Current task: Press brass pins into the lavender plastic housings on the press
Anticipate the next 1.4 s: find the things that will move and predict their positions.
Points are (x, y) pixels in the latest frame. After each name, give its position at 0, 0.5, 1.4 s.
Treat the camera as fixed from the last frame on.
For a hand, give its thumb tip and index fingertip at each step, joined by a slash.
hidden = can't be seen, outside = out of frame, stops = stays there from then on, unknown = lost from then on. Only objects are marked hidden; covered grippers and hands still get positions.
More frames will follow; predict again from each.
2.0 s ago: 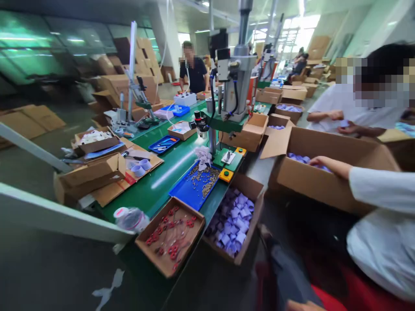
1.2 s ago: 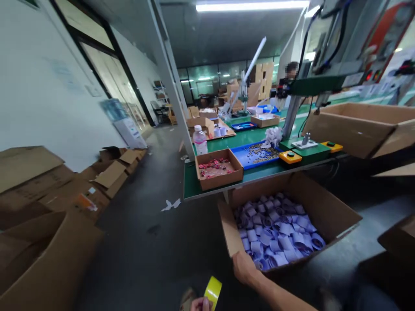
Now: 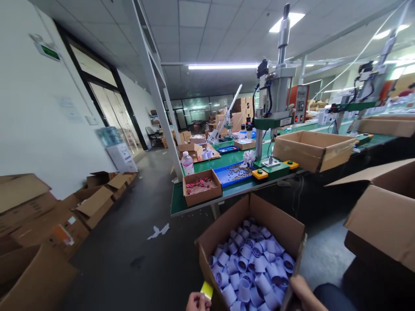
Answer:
cardboard box of lavender housings: (250, 259) (251, 267) (255, 268)
yellow tape roll: hidden (205, 306) outside
right hand: (275, 272)/(277, 277) outside/(252, 298) outside

